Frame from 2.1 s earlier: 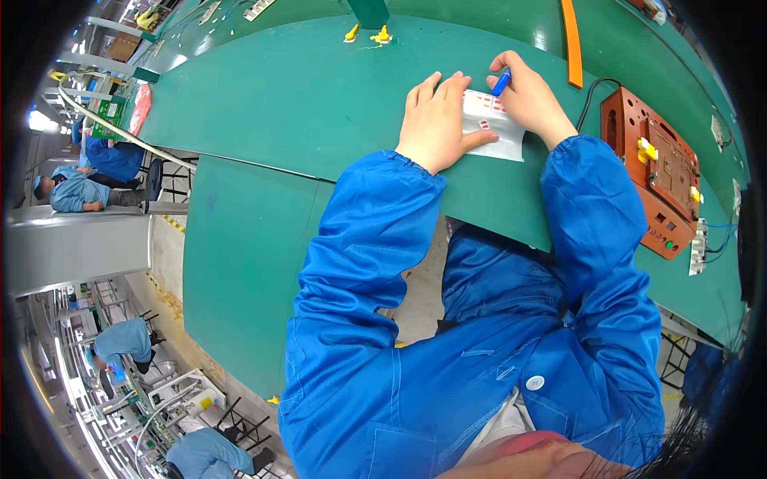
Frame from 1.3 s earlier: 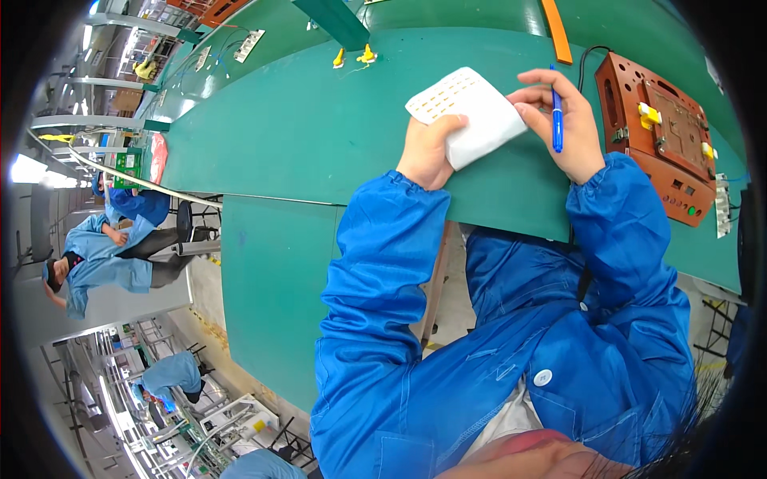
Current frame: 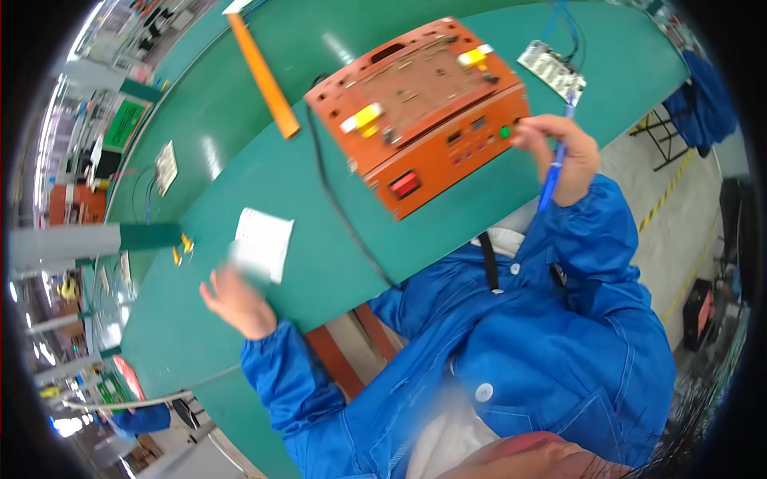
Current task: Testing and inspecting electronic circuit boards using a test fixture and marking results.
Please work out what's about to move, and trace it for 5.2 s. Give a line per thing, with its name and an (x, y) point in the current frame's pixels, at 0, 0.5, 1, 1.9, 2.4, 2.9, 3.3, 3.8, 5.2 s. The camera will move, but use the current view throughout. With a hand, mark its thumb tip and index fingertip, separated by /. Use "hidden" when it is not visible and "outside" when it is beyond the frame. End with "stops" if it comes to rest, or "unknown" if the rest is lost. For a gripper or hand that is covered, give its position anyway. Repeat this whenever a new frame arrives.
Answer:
blue marker pen: (556, 165) (608, 95) (598, 97) (606, 94) (607, 94) (605, 94) (607, 94) (607, 93) (606, 85)
small red arrow sticker: hidden hidden hidden (579, 118) (580, 118) (581, 117) (582, 117) (582, 115) (561, 113)
left hand: (231, 276)/(203, 280) (478, 255)/(455, 233) (551, 206)/(553, 182) (534, 208)/(524, 186) (534, 203)/(527, 181) (534, 204)/(525, 183) (534, 202)/(524, 183) (534, 200)/(523, 183) (532, 198)/(528, 175)
right hand: (522, 132)/(523, 121) (589, 85)/(591, 80) (581, 94)/(584, 89) (586, 99)/(586, 89) (587, 99)/(587, 87) (587, 101)/(585, 86) (588, 101)/(587, 88) (587, 99)/(587, 86) (587, 90)/(592, 78)

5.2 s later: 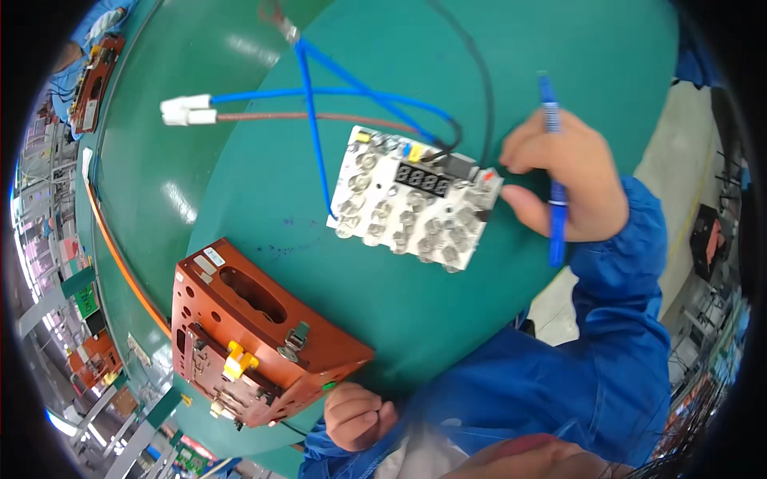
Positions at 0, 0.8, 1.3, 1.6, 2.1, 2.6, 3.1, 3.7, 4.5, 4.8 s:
blue marker pen: (556, 170) (533, 200) (526, 262) (570, 335) (520, 280) (519, 303) (491, 272) (484, 273) (497, 271) (493, 276)
white circuit board with springs and wires: (413, 198) (416, 209) (380, 245) (380, 245) (358, 229) (358, 210) (348, 233) (343, 233) (348, 229) (349, 229)
left hand: (396, 402)/(370, 414) (386, 403)/(368, 422) (416, 391)/(407, 396) (466, 360)/(456, 320) (479, 318)/(432, 257) (477, 325)/(441, 265) (463, 323)/(428, 269) (448, 319)/(424, 268) (444, 317)/(425, 267) unknown
right hand: (507, 190)/(519, 166) (492, 203)/(512, 176) (489, 262)/(482, 242) (615, 348)/(490, 294) (467, 248)/(474, 248) (472, 267)/(491, 272) (459, 251)/(469, 253) (449, 251)/(466, 254) (446, 249)/(486, 260) (459, 252)/(475, 254)

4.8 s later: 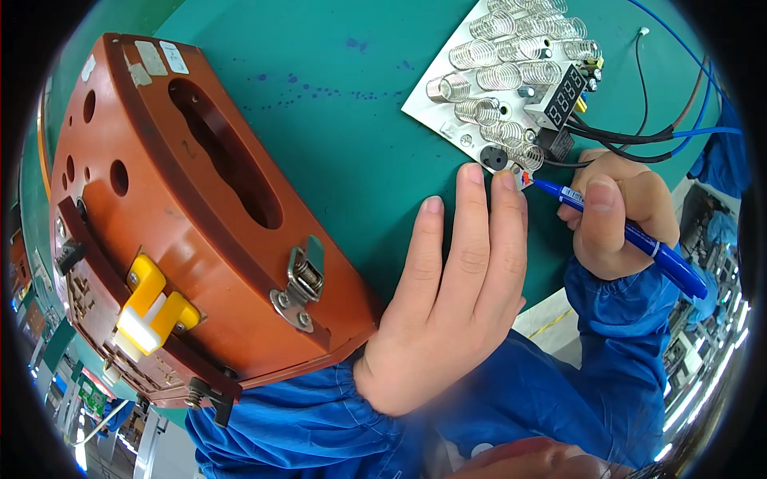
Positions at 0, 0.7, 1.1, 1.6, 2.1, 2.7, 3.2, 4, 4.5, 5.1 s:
blue marker pen: (622, 229) (618, 234) (618, 233) (619, 232) (616, 234) (641, 239) (598, 192) (689, 94) hidden hidden
white circuit board with springs and wires: (504, 82) (501, 85) (501, 85) (502, 87) (502, 89) (499, 72) (667, 99) stops
right hand: (594, 189)/(595, 199) (565, 188)/(596, 210) (585, 192)/(589, 200) (567, 187)/(598, 211) (557, 190)/(598, 211) (589, 275)/(585, 208) (581, 151)/(622, 120) (686, 68)/(695, 74) unknown

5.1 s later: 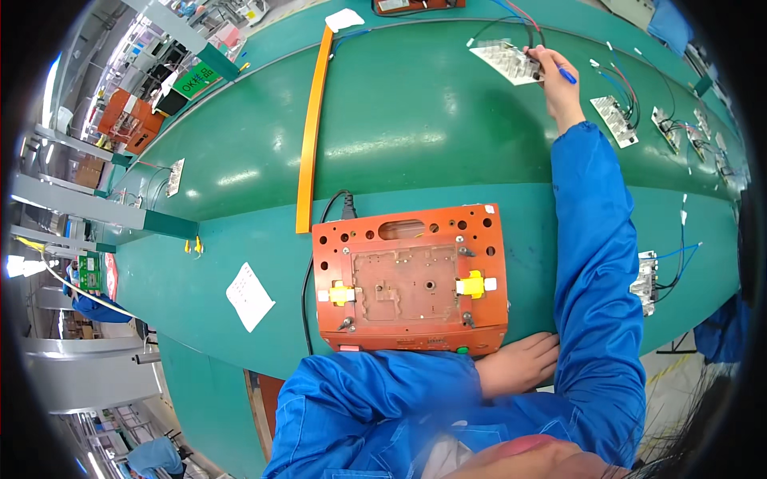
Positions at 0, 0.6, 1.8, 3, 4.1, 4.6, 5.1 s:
blue marker pen: (566, 74) (619, 236) (550, 193) (506, 213) (524, 314) stops
white circuit board with springs and red wire: (509, 61) (484, 235) (456, 277) (400, 285) (406, 287) stops
left hand: (541, 375)/(557, 353) (528, 388)/(534, 369) (428, 309)/(469, 218) (384, 313)/(386, 231) (386, 306)/(366, 246) (373, 328)/(370, 300) (373, 333)/(370, 307)
right hand: (537, 48)/(528, 49) (574, 167)/(547, 173) (522, 162)/(496, 170) (463, 195)/(443, 175) (494, 293)/(486, 277) (494, 315)/(489, 295) (499, 332)/(493, 304)

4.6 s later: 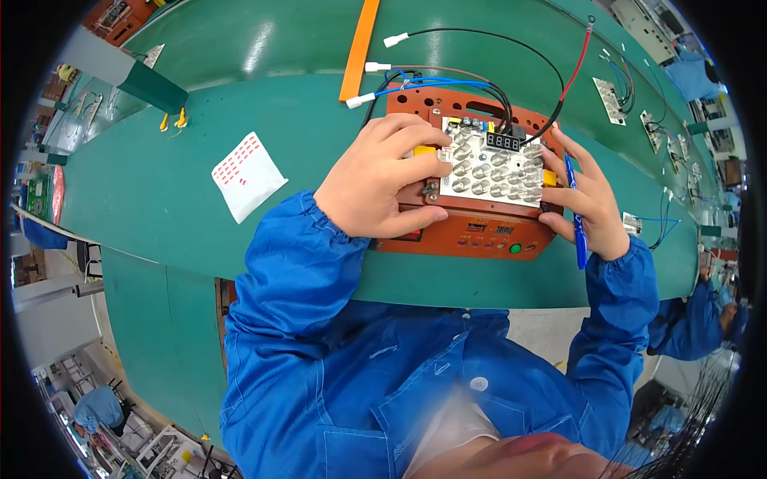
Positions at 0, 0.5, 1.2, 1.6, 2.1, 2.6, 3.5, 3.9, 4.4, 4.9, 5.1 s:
blue marker pen: (576, 212) (576, 217) (625, 290) (627, 274) (630, 273) (627, 274) (620, 278) (620, 277) (618, 282) (634, 285) (635, 280)
left hand: (432, 209)/(445, 171) (432, 215)/(442, 180) (556, 308)/(587, 289) (611, 266)/(632, 245) (611, 261)/(622, 252) (613, 259)/(623, 251) (610, 263)/(613, 260) stops
right hand: (546, 214)/(549, 192) (547, 232)/(548, 203) (625, 271)/(635, 271) (621, 264)/(628, 257) (625, 265)/(632, 261) (622, 264)/(628, 263) (619, 266)/(627, 271) (619, 263)/(628, 270) (618, 265)/(623, 274) (634, 265)/(641, 277) (631, 264)/(641, 273)

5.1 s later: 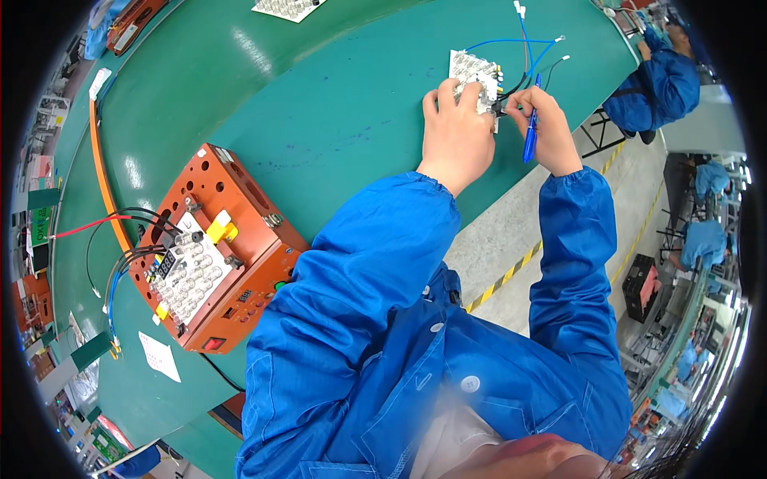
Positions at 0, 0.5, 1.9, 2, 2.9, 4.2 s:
blue marker pen: (532, 125) (525, 123) (509, 140) (512, 139) (420, 193) (267, 184)
left hand: (482, 133)/(483, 131) (483, 133)/(484, 129) (491, 126)/(485, 115) (500, 130)/(491, 117) (205, 341)/(170, 332) (197, 327)/(155, 289)
right hand: (513, 110)/(532, 112) (506, 108)/(523, 112) (506, 127)/(498, 105) (507, 125)/(502, 105) (369, 157)/(338, 122) (240, 187)/(221, 167)

